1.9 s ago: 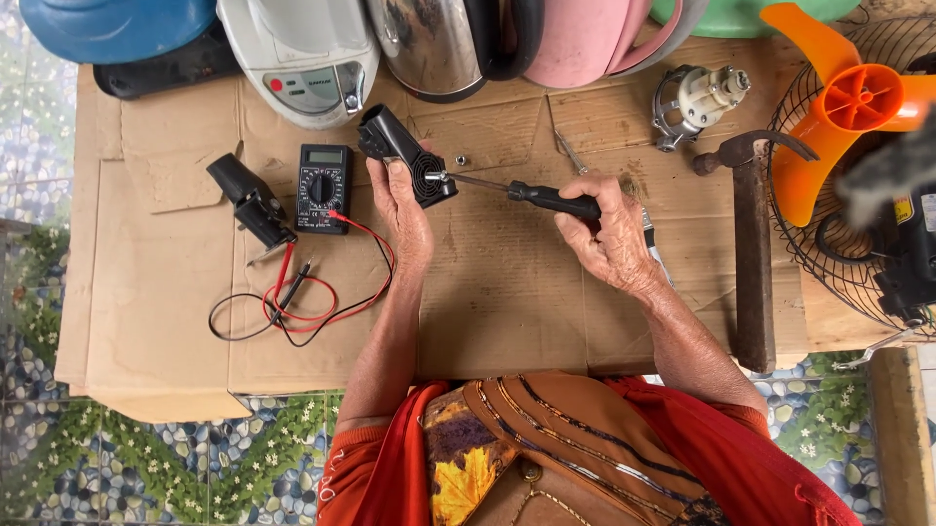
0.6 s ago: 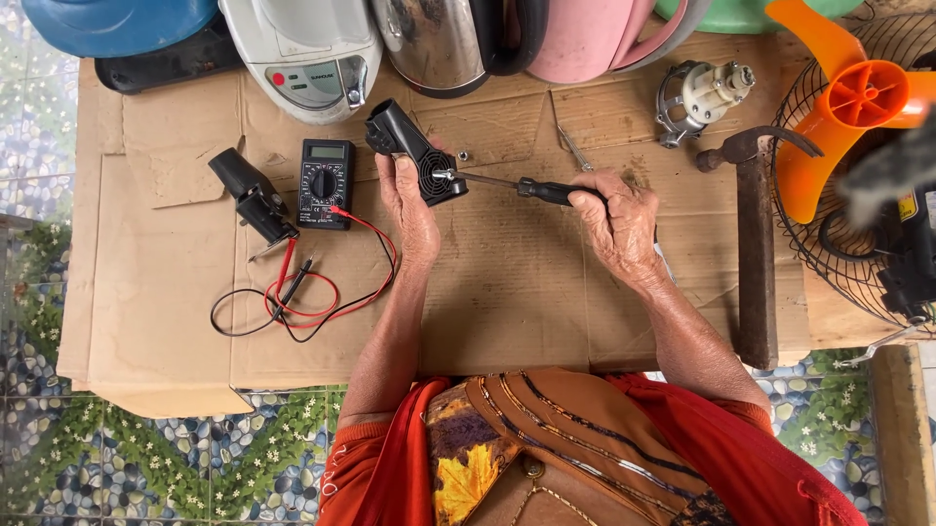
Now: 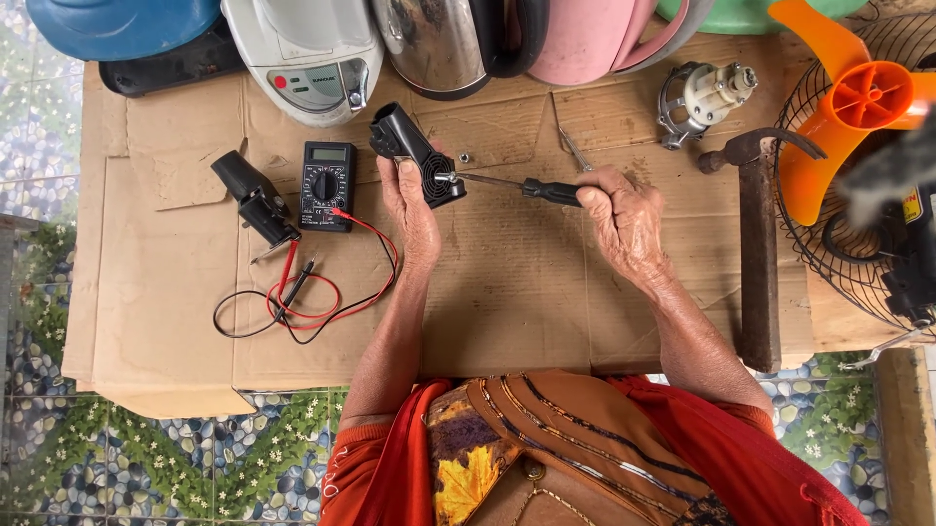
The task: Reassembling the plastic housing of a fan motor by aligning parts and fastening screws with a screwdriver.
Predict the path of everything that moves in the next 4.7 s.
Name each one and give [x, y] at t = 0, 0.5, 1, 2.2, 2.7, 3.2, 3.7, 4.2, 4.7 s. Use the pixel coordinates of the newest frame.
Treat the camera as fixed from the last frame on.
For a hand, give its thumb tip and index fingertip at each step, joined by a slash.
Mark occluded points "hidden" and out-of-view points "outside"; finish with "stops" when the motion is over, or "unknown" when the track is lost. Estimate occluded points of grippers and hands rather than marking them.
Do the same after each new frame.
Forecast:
left hand: [409, 162]/[400, 130] [414, 162]/[412, 129] [399, 159]/[403, 131] [419, 172]/[407, 142] [434, 169]/[412, 128] [421, 167]/[405, 134] stops
right hand: [584, 186]/[571, 182] [590, 178]/[577, 182] [582, 189]/[592, 167] [583, 179]/[575, 175] [569, 200]/[570, 200] [553, 208]/[564, 180] [568, 185]/[561, 183] [563, 192]/[550, 173] [548, 207]/[556, 187]

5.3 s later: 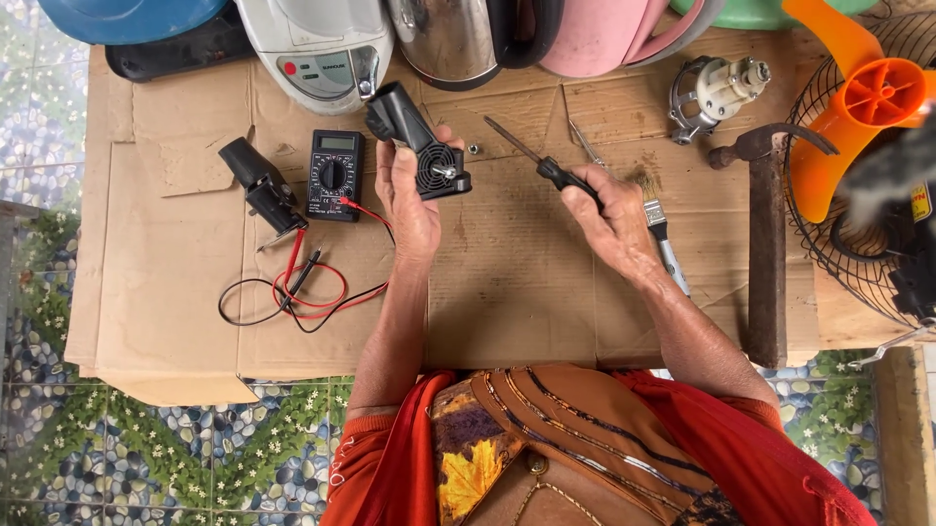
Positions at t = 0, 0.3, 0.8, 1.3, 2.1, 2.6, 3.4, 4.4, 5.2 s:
black plastic fan housing joint with bolt: [420, 142] [414, 141] [425, 138] [420, 127] [423, 122] [456, 143] [509, 168] [431, 129] [425, 124]
black-handled screwdriver: [547, 168] [527, 203] [528, 200] [532, 203] [529, 200] [539, 195] [542, 195] [535, 200] [529, 196]
left hand: [402, 151]/[405, 121] [395, 149]/[408, 137] [408, 155]/[413, 142] [402, 152]/[406, 138] [426, 153]/[400, 142] [473, 172]/[411, 148] [506, 190]/[485, 195] [436, 155]/[417, 145] [430, 153]/[413, 145]
right hand: [569, 190]/[562, 182] [547, 215]/[537, 208] [545, 217]/[538, 203] [549, 219]/[544, 210] [548, 214]/[543, 226] [552, 214]/[549, 200] [550, 218]/[542, 198] [555, 206]/[544, 217] [550, 202]/[540, 196]

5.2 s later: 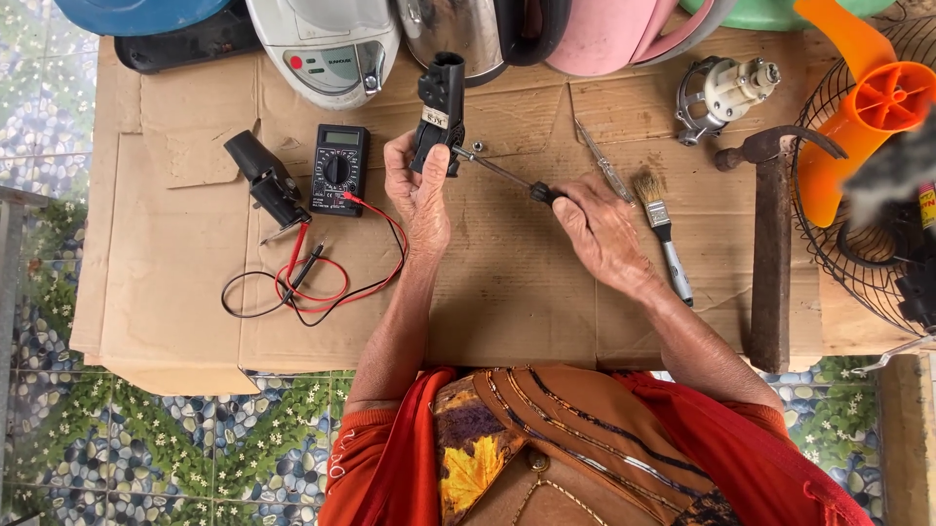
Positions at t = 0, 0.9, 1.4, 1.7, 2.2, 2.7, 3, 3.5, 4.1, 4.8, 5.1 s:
black plastic fan housing joint with bolt: [439, 115] [446, 117] [441, 120] [449, 121] [453, 120] [450, 121] [454, 125] [461, 128] [489, 134] [484, 91] [496, 94]
left hand: [443, 144]/[425, 136] [450, 143]/[430, 137] [447, 146]/[431, 143] [456, 146]/[435, 144] [456, 150]/[437, 145] [460, 150]/[438, 147] [459, 154]/[437, 149] [467, 157]/[447, 150] [492, 161]/[460, 140] [479, 120]/[458, 106] [486, 136]/[472, 101]
right hand: [561, 198]/[551, 192] [556, 203]/[553, 195] [549, 198]/[560, 183] [554, 203]/[553, 202] [556, 203]/[552, 214] [547, 209]/[563, 193] [549, 206]/[548, 206] [553, 202]/[562, 190] [539, 213]/[542, 196] [537, 213]/[542, 206] [537, 225]/[547, 216]

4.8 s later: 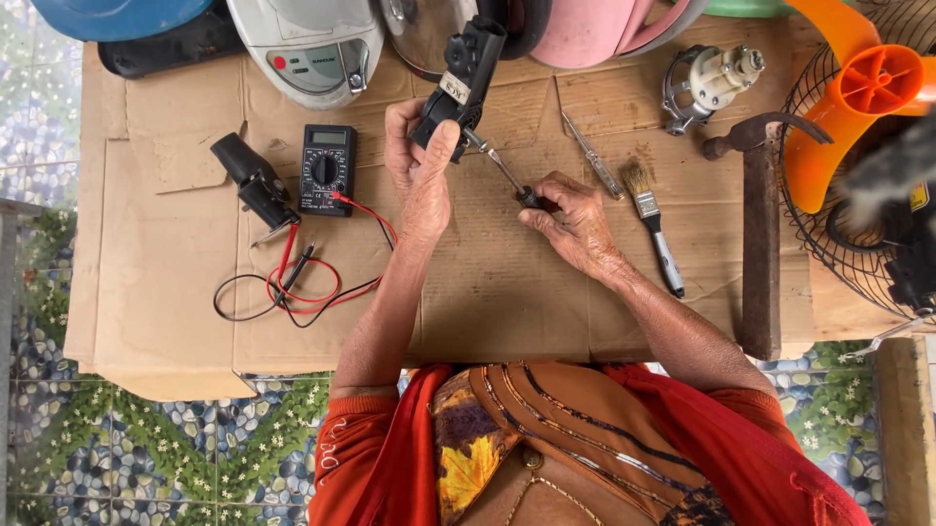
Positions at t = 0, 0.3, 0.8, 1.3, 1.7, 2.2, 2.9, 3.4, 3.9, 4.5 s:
black plastic fan housing joint with bolt: [458, 89] [470, 92] [483, 126] [460, 141] [450, 139] [454, 141] [442, 136] [428, 136] [422, 139] [447, 136]
black-handled screwdriver: [525, 194] [526, 198] [531, 203] [539, 195] [535, 194] [535, 196] [534, 194] [523, 201] [517, 202] [547, 194]
left hand: [455, 119]/[434, 105] [462, 135]/[447, 100] [490, 160]/[453, 121] [469, 173]/[437, 144] [460, 172]/[425, 143] [460, 170]/[429, 142] [447, 165]/[421, 139] [430, 167]/[410, 141] [423, 174]/[403, 147] [450, 171]/[426, 143]
right hand: [521, 210]/[526, 202] [522, 221]/[531, 212] [528, 226]/[526, 211] [539, 204]/[536, 187] [538, 205]/[530, 186] [543, 200]/[532, 195] [537, 201]/[537, 201] [523, 211]/[521, 212] [526, 209]/[523, 212] [551, 198]/[552, 180]

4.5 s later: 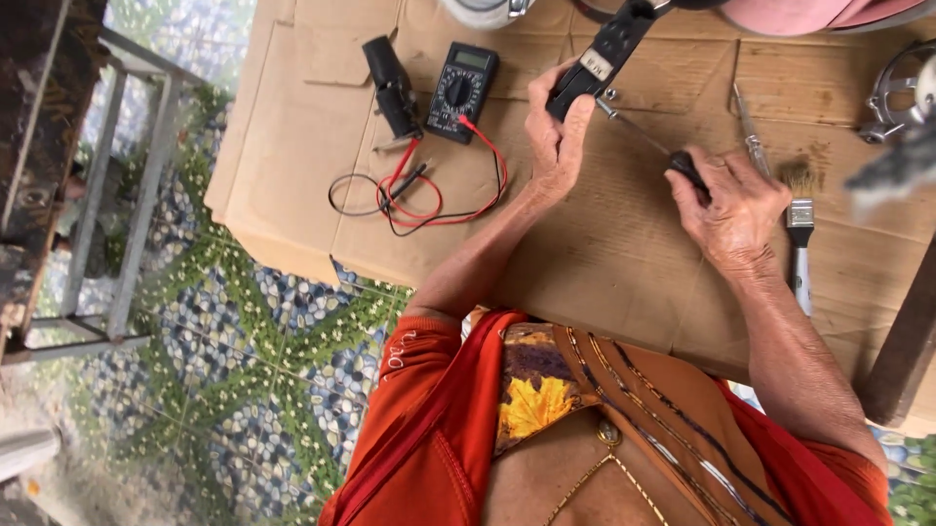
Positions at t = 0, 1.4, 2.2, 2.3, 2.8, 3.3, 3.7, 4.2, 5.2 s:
black plastic fan housing joint with bolt: [598, 63] [643, 60] [594, 63] [599, 63] [581, 59] [587, 53] [583, 57] stops
black-handled screwdriver: [676, 159] [721, 158] [638, 187] [640, 187] [649, 164] [655, 161] [636, 170] [651, 164] [648, 165]
left hand: [588, 103]/[571, 66] [631, 98]/[615, 69] [580, 101]/[566, 78] [585, 98]/[573, 77] [567, 94]/[557, 74] [575, 90]/[564, 68] stops
right hand: [677, 166]/[688, 145] [722, 166]/[743, 157] [652, 181]/[618, 195] [656, 182]/[623, 200] [645, 175]/[659, 144] [655, 173]/[653, 153] [644, 176]/[627, 186] [644, 176]/[655, 154] [646, 174]/[645, 158]

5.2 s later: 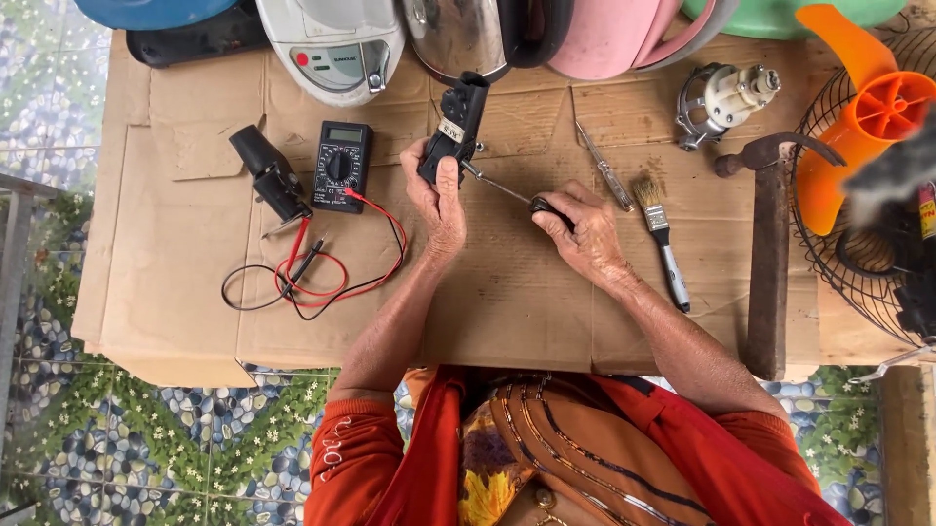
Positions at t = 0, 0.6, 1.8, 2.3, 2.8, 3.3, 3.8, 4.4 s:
black-handled screwdriver: [535, 205] [533, 207] [524, 213] [543, 206] [548, 204] [531, 216] [535, 227] [539, 224]
right hand: [536, 213]/[532, 199] [533, 217]/[537, 193] [536, 215]/[528, 224] [543, 215]/[552, 199] [548, 210]/[555, 199] [540, 219]/[531, 229] [549, 215]/[535, 245] [555, 208]/[544, 242]

